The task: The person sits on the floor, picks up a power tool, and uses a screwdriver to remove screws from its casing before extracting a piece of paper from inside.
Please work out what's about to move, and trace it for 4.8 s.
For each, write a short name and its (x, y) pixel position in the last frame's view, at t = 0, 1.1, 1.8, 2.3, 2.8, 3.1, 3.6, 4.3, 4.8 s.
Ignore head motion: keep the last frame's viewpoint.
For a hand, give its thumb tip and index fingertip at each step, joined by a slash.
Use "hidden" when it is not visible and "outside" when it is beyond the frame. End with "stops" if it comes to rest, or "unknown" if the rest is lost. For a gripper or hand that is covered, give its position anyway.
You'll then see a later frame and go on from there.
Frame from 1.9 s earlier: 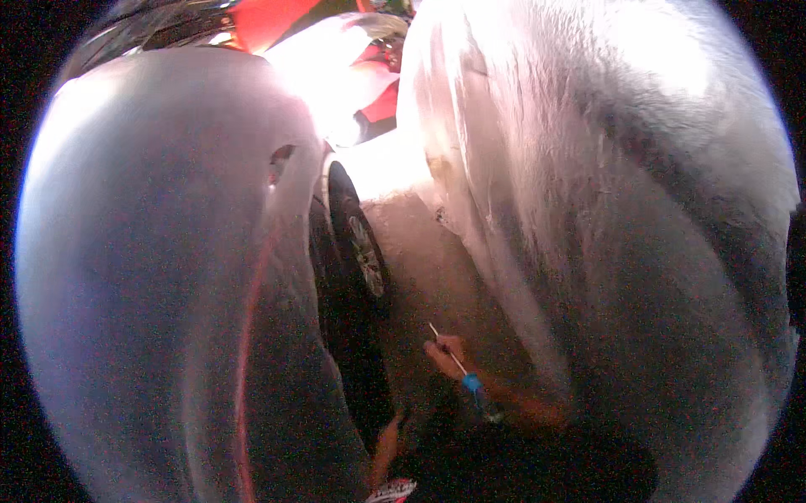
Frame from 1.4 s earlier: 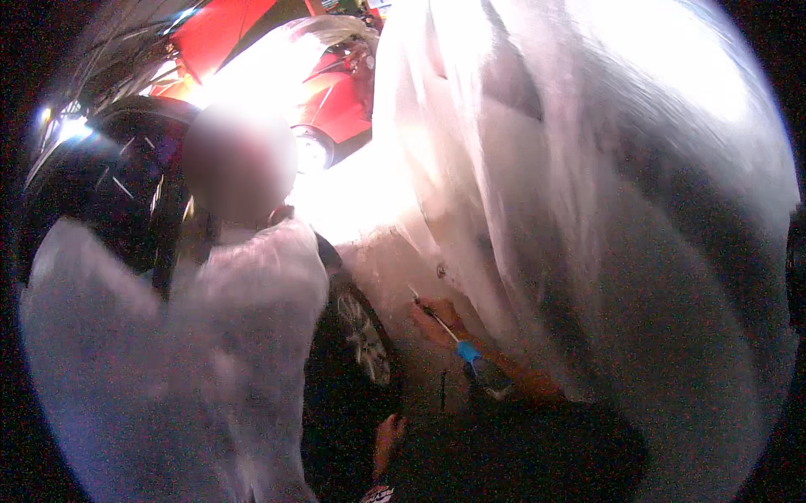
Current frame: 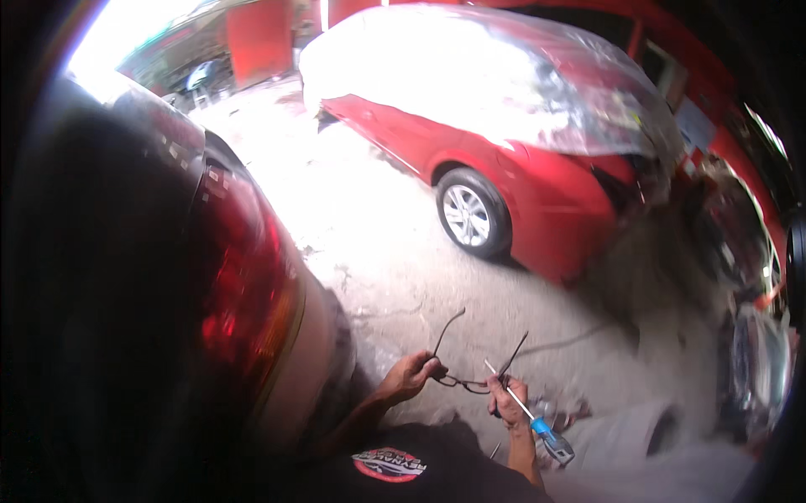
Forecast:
screwdriver with blue and black handle: (536, 424) (401, 144) (309, 112) (294, 103) (270, 90) (269, 90) (250, 90) (242, 88) (248, 77)
black-framed eyeglasses: (463, 382) (360, 152) (288, 123) (280, 114) (257, 99) (260, 97) (242, 93) (241, 88) (244, 79)
left hand: (437, 362)/(440, 369) (316, 121)/(330, 109) (254, 72)/(257, 76) (240, 68)/(241, 71) (240, 91)/(241, 91) (235, 99)/(235, 100) (218, 138)/(218, 141) (216, 93)/(215, 95) (228, 90)/(228, 91)
right hand: (489, 379)/(487, 388) (371, 141)/(373, 144) (295, 114)/(298, 116) (284, 107)/(286, 110) (261, 92)/(263, 95) (264, 92)/(265, 95) (245, 89)/(246, 92) (244, 86)/(245, 88) (248, 76)/(248, 78)

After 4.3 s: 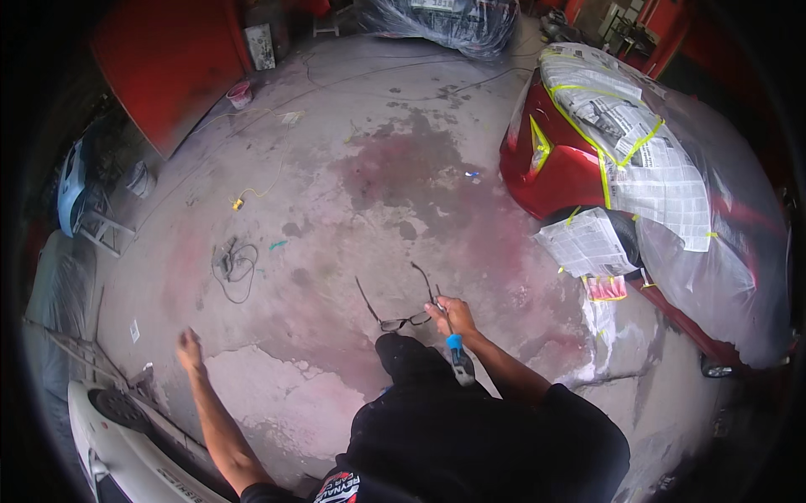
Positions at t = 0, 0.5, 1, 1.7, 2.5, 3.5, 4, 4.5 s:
screwdriver with blue and black handle: (453, 341) (317, 201) (284, 152) (221, 136) (128, 207) (106, 261) (106, 272) (106, 284)
black-framed eyeglasses: (405, 321) (274, 202) (259, 159) (209, 134) (152, 181) (122, 247) (122, 252) (120, 272)
left hand: (186, 327)/(191, 333) (252, 306)/(247, 306) (208, 236)/(206, 235) (179, 158)/(182, 160) (159, 128)/(163, 128) (75, 137)/(74, 141) (61, 189)/(59, 194) (70, 238)/(66, 238)
right hand: (426, 307)/(436, 315) (286, 184)/(293, 193) (268, 143)/(271, 150) (216, 126)/(217, 133) (144, 188)/(148, 195) (114, 258)/(118, 259) (113, 260)/(117, 262) (114, 275)/(120, 280)

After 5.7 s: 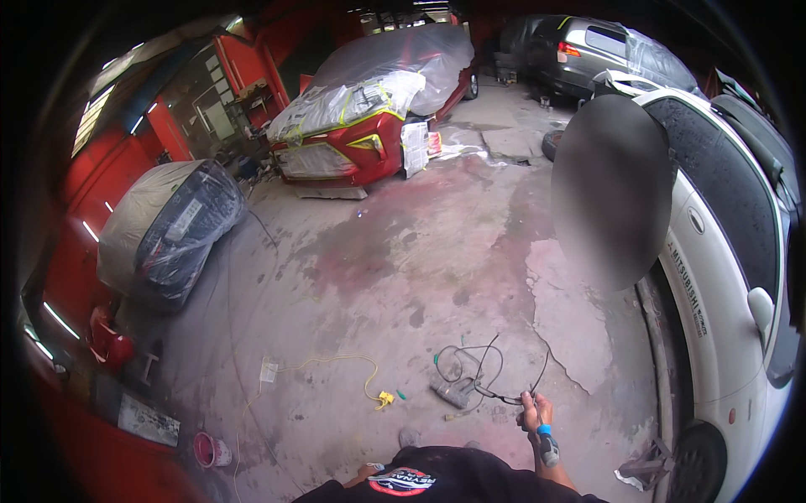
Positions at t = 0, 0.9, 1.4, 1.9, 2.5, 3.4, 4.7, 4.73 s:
screwdriver with blue and black handle: (543, 429) (535, 418) (540, 416) (536, 424) (492, 451) (505, 429) (512, 441) (504, 441)
black-framed eyeglasses: (501, 396) (478, 393) (484, 393) (486, 393) (431, 405) hidden hidden hidden
left hand: (377, 477)/(377, 474) (390, 482)/(389, 478) (413, 476)/(416, 475) (395, 487)/(396, 485) (399, 402)/(401, 390) (408, 391)/(414, 382) (446, 390)/(450, 383) (445, 388)/(450, 381)
right hand: (525, 391)/(521, 400) (503, 383)/(500, 391) (507, 382)/(506, 387) (510, 384)/(510, 392) (457, 400)/(456, 402) (510, 414)/(514, 420) (523, 419)/(533, 416) (516, 420)/(525, 417)

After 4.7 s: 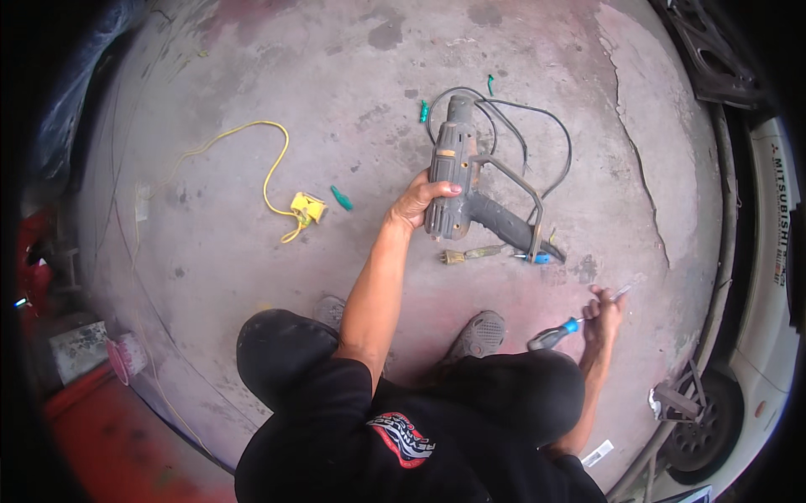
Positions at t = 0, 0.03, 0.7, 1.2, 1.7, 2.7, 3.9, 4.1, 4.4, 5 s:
screwdriver with blue and black handle: (572, 326) (560, 324) (508, 267) (546, 282) (493, 262) (451, 235) (460, 271) (466, 286) (460, 296) (456, 236)
gray heat gun: (453, 180) (453, 176) (331, 150) (350, 166) (374, 205) hidden (395, 203) (397, 204) (399, 207) (403, 213)
left hand: (457, 187)/(462, 169) (456, 183)/(464, 163) (339, 163)/(344, 131) (358, 174)/(365, 150) (380, 216)/(377, 192) unknown
right hand: (605, 289)/(616, 283) (594, 288)/(603, 281) (503, 285)/(512, 272) (549, 299)/(564, 294) (509, 270)/(539, 244) (471, 250)/(475, 231) (470, 288)/(477, 271) (478, 296)/(482, 285) (475, 300)/(470, 307) (454, 233)/(472, 244)

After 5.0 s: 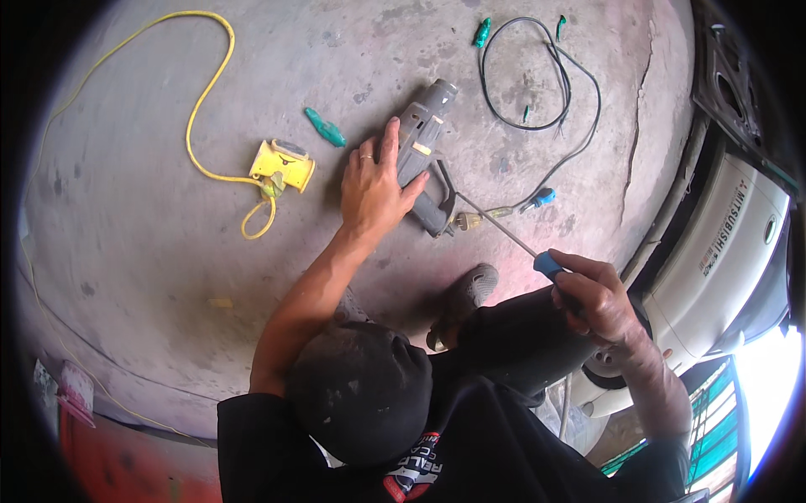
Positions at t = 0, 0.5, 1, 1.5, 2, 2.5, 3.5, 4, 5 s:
screwdriver with blue and black handle: (543, 260) (545, 269) (550, 259) (519, 257) (556, 269) (555, 267) hidden hidden (561, 280)
gray heat gun: (414, 156) (420, 152) (418, 151) (411, 150) (396, 146) (404, 138) (402, 163) stops
left hand: (421, 176)/(394, 120) (426, 173)/(401, 117) (428, 171)/(396, 115) (442, 192)/(448, 174) (441, 167)/(440, 159) (445, 161)/(446, 154) (40, 222)/(40, 220) unknown
right hand: (562, 280)/(547, 263) (559, 301)/(543, 273) (570, 292)/(555, 257) (540, 292)/(539, 263) (598, 270)/(595, 242) (579, 273)/(600, 262) (589, 200)/(603, 195) (611, 196)/(620, 202) (550, 300)/(575, 281)

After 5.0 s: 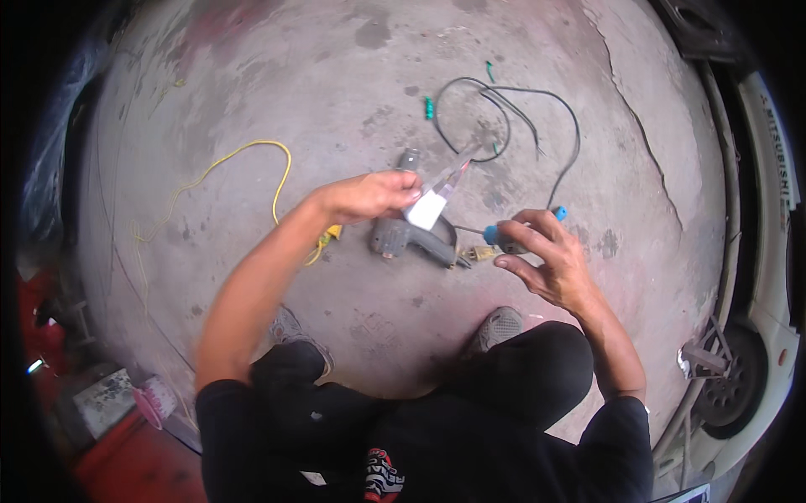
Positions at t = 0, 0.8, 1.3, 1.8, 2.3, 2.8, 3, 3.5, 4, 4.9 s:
screwdriver with blue and black handle: (491, 234) (496, 217) (481, 216) (484, 224) (499, 226) (501, 226) (506, 223) (499, 220) (500, 223) (490, 217)
gray heat gun: (397, 220) (397, 209) stops
printed piece of paper: (435, 199) (470, 175) stops
left hand: (420, 197)/(429, 203) (417, 231)/(424, 208) (421, 229)/(427, 205) (438, 235)/(449, 220) (450, 233)/(454, 228) stops
right hand: (501, 262)/(502, 228) (511, 232)/(519, 190) (502, 232)/(512, 188) (498, 245)/(518, 199) (527, 241)/(531, 204) (512, 252)/(538, 199) (522, 241)/(541, 195) (530, 239)/(544, 199) (529, 240)/(542, 194) (527, 237)/(522, 202)

